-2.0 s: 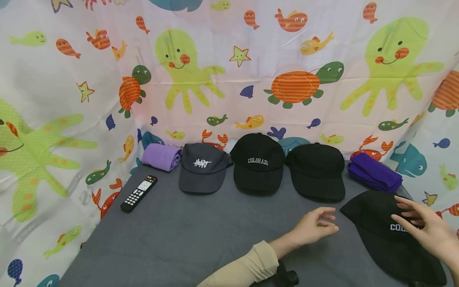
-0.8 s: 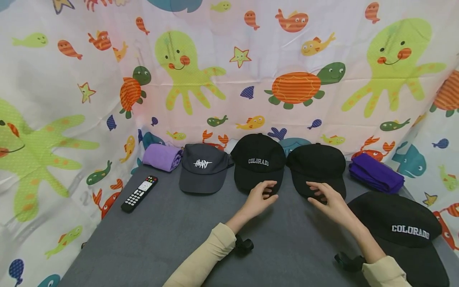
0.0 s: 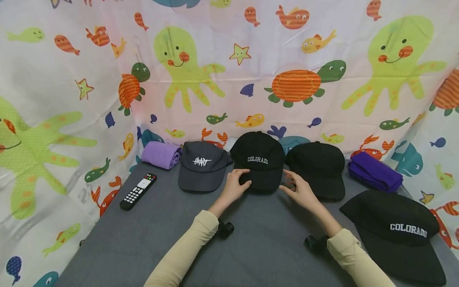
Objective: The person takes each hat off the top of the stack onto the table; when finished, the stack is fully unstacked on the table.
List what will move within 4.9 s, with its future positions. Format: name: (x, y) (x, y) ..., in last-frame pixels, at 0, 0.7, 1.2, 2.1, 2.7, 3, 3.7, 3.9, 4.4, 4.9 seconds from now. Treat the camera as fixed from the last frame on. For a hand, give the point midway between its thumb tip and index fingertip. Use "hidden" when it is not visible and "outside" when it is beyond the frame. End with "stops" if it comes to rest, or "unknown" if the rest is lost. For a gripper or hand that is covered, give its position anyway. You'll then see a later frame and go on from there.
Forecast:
black Colorado cap: (257, 161) (258, 161) (258, 160) (257, 166) (254, 172) (250, 176) (236, 188) (231, 192) (219, 200) (202, 212)
left hand: (252, 175) (246, 169) (245, 167) (238, 161) (233, 167) (229, 172) (214, 184) (209, 187) (197, 195) (181, 206)
right hand: (283, 177) (277, 170) (279, 169) (283, 167) (280, 174) (276, 178) (264, 188) (259, 193) (249, 203) (235, 214)

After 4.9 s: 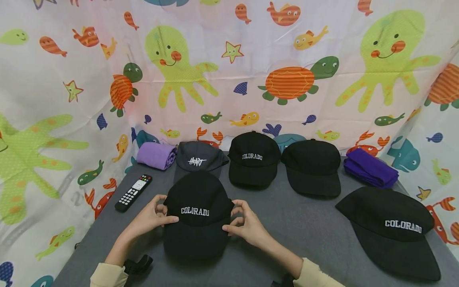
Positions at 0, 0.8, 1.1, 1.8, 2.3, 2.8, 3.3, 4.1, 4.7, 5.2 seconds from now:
black Colorado cap: (196, 213) (168, 234) (169, 226) (166, 216) stops
left hand: (175, 206) (146, 224) (148, 218) (147, 210) (148, 208) (158, 194) (179, 185) (222, 181) (239, 172) (241, 167)
right hand: (229, 214) (206, 234) (205, 227) (200, 216) (202, 215) (215, 209) (231, 197) (258, 186) (270, 178) (272, 170)

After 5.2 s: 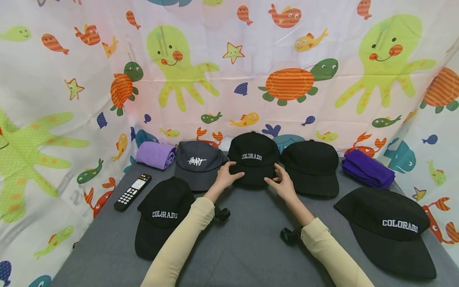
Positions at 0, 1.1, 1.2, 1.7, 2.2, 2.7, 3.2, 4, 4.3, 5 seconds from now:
black Colorado cap: (253, 159) (253, 159) (253, 159) (254, 161) (257, 164) (260, 171) (266, 180) (276, 196) (281, 202) (301, 218)
left hand: (241, 167) (240, 161) (240, 161) (238, 160) (239, 162) (239, 166) (243, 173) (250, 187) (254, 192) (271, 204)
right hand: (271, 170) (270, 165) (271, 165) (278, 160) (283, 163) (287, 166) (293, 173) (304, 191) (311, 196) (330, 211)

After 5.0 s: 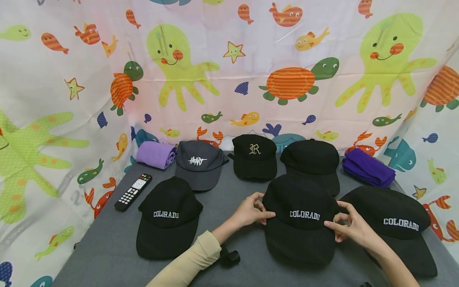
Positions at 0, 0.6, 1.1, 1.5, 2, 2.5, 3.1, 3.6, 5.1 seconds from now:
black Colorado cap: (302, 217) (319, 222) (326, 225) stops
left hand: (272, 203) (286, 210) (292, 212) (290, 210) (287, 207) (278, 196) (266, 183) (255, 174) (245, 161)
right hand: (331, 210) (346, 215) (351, 216) (351, 217) (349, 205) (336, 190) (300, 179) (273, 173) (270, 161)

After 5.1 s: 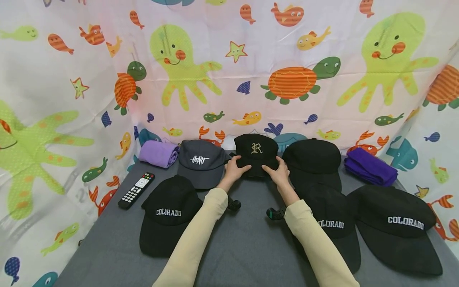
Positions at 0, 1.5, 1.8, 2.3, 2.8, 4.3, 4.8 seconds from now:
black cap with gold R: (256, 155) (252, 161) (252, 163) (249, 165) (245, 174) (244, 204) (245, 218)
left hand: (247, 160) (239, 160) (237, 161) (233, 162) (228, 165) (224, 193) (225, 207)
right hand: (272, 161) (273, 163) (273, 163) (271, 164) (271, 169) (274, 200) (274, 214)

